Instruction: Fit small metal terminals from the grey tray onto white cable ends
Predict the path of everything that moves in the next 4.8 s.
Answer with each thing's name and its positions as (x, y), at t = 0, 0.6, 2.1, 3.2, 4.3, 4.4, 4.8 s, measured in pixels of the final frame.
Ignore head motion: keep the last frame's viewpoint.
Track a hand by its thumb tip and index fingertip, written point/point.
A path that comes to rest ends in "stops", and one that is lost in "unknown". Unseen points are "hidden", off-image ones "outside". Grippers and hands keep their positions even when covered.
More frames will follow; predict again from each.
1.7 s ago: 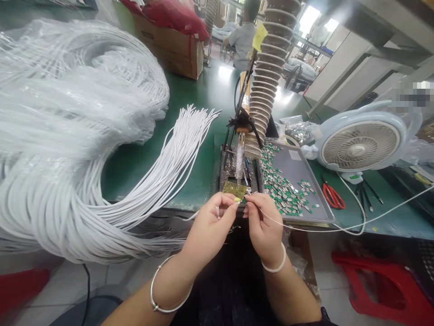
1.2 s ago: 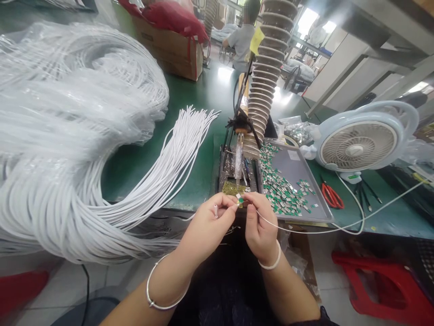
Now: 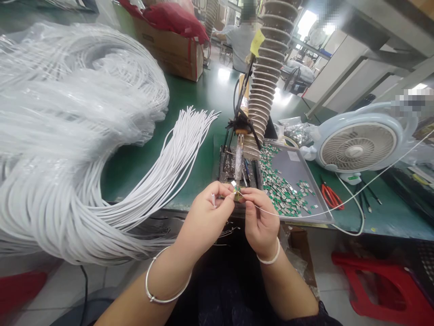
thin silver solder wire: (324, 212) (325, 213) (360, 205) (324, 232) (322, 226) (322, 226) (319, 263)
small green and metal terminal: hidden hidden hidden (246, 212) (242, 207) (242, 207) (241, 200)
white cable: (214, 201) (213, 201) (227, 215) (228, 206) (233, 212) (233, 211) (231, 204)
left hand: (211, 192)/(208, 199) (210, 193)/(207, 200) (212, 219)/(211, 220) (215, 204)/(212, 211) (214, 207)/(212, 216) (214, 206)/(211, 215) (212, 198)/(208, 210)
right hand: (224, 202)/(217, 198) (223, 203)/(216, 199) (258, 194)/(252, 192) (229, 208)/(226, 206) (223, 209)/(220, 209) (223, 209)/(220, 208) (236, 219)/(236, 203)

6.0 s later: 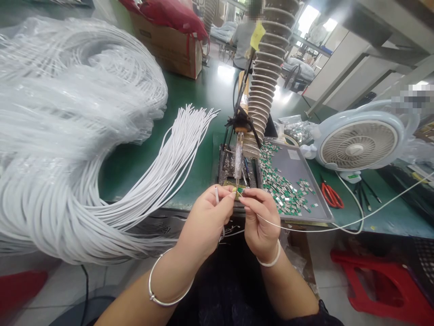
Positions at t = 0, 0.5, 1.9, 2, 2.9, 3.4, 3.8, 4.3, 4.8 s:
thin silver solder wire: (322, 231) (322, 230) (323, 228) (323, 228) (324, 228) (325, 219) (324, 207) stops
small green and metal terminal: (241, 191) (241, 190) (241, 189) (241, 189) (238, 204) (235, 197) (235, 189) (235, 184) (235, 184)
white cable: (230, 197) (230, 195) (230, 195) (230, 195) (230, 208) (228, 206) (228, 199) (228, 195) (228, 195)
white cable: (218, 197) (218, 195) (216, 195) (216, 195) (213, 210) (214, 205) (214, 197) (214, 192) (213, 193)
left hand: (213, 191)/(204, 201) (212, 190)/(204, 200) (212, 191)/(204, 200) (212, 190)/(203, 200) (211, 205)/(210, 212) (212, 201)/(207, 210) (212, 194)/(208, 201) (212, 189)/(207, 197) (212, 189)/(207, 197)

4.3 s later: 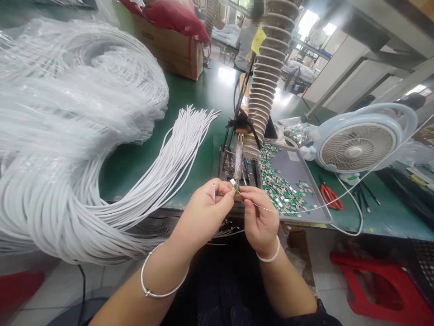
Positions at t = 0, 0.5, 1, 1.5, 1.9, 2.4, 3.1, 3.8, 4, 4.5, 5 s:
thin silver solder wire: (322, 206) (323, 208) (324, 212) (367, 234) (365, 196) (365, 213) (329, 231) (323, 218) (323, 219) (322, 230) (323, 233)
small green and metal terminal: (235, 185) (235, 185) (233, 201) hidden hidden hidden hidden hidden hidden hidden hidden
small green and metal terminal: hidden hidden hidden hidden hidden (281, 189) (252, 209) (242, 206) (242, 206) (239, 202) (239, 194)
white cable: (228, 196) (228, 195) (227, 210) (236, 247) (236, 247) (236, 247) (236, 247) hidden hidden hidden hidden
white cable: (214, 193) (213, 194) (213, 212) (217, 234) (217, 222) (225, 218) (231, 214) (233, 211) (233, 211) (231, 207) (231, 201)
left hand: (212, 189)/(207, 197) (212, 190)/(207, 198) (208, 204)/(205, 214) (203, 220)/(208, 222) (207, 212)/(208, 222) (214, 210)/(209, 211) (214, 204)/(213, 212) (215, 208)/(210, 213) (214, 209)/(210, 214) (211, 203)/(207, 209) (211, 195)/(207, 202)
right hand: (224, 201)/(215, 196) (223, 201)/(215, 196) (220, 214)/(212, 208) (258, 197)/(251, 193) (255, 193)/(249, 190) (259, 189)/(253, 186) (234, 205)/(231, 203) (223, 207)/(221, 207) (223, 207)/(221, 209) (229, 209)/(222, 199) (228, 209)/(221, 202)

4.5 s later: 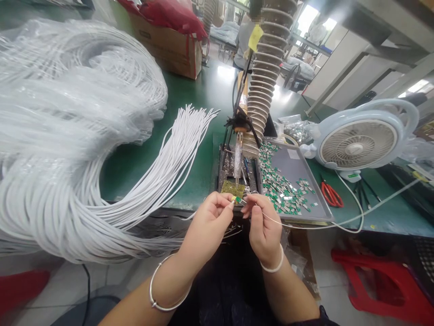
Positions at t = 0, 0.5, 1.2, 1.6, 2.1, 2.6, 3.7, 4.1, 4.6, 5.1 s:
thin silver solder wire: (322, 227) (323, 230) (323, 224) (324, 225) (323, 222) (324, 222) (325, 207) stops
small green and metal terminal: (239, 200) (239, 193) (240, 189) (240, 189) (240, 202) (238, 199) (235, 184) (234, 183) (233, 191) (234, 185)
white cable: (231, 206) (231, 199) (232, 195) (232, 195) (231, 208) (230, 208) (228, 195) (228, 195) (227, 201) (227, 196)
left hand: (211, 202)/(207, 208) (211, 194)/(207, 201) (212, 191)/(207, 197) (212, 192)/(207, 198) (213, 203)/(209, 209) (214, 203)/(210, 208) (210, 190)/(207, 195) (210, 190)/(206, 194) (208, 197)/(205, 201) (209, 192)/(207, 196)
right hand: (229, 207)/(222, 198) (228, 208)/(220, 200) (225, 205)/(216, 197) (223, 205)/(215, 195) (226, 205)/(217, 198) (226, 207)/(217, 199) (224, 200)/(216, 194) (223, 199)/(216, 195) (221, 206)/(212, 202) (222, 200)/(214, 196)

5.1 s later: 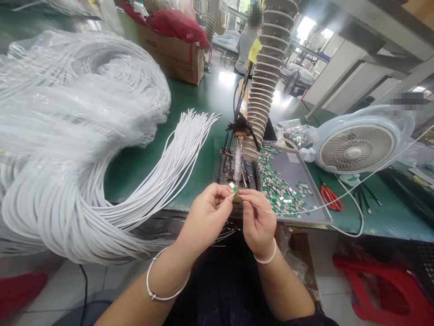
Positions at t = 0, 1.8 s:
thin silver solder wire: (322, 206) (335, 211)
right hand: (222, 202)/(214, 198) (248, 241)/(241, 241)

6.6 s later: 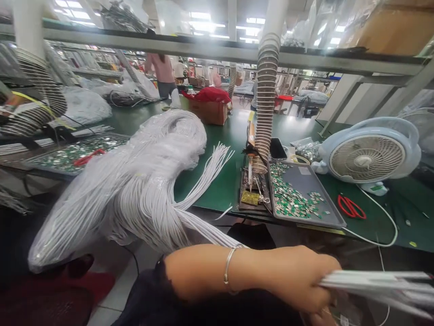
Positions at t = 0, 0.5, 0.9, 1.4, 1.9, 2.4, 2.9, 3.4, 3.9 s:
thin silver solder wire: hidden (369, 259) (343, 230) (324, 211) (326, 231) (321, 226) (310, 235) (306, 242) (306, 242)
bunch of white cables: (325, 281) (248, 231) (250, 230) (247, 226) (238, 225) (213, 213) (219, 208) (226, 209) (224, 212)
left hand: (302, 297)/(310, 301) (241, 232)/(240, 241) (242, 231)/(239, 242) (243, 235)/(236, 241) (235, 225)/(239, 226) (209, 201)/(208, 210) (209, 196)/(208, 204) (217, 211)/(216, 205) (214, 210)/(216, 208)
right hand: (276, 290)/(265, 279) (313, 270)/(302, 268) (273, 216)/(266, 208) (259, 202)/(255, 206) (259, 212)/(253, 214) (282, 230)/(266, 209) (226, 234)/(225, 218) (211, 231)/(207, 227) (208, 232)/(208, 236)

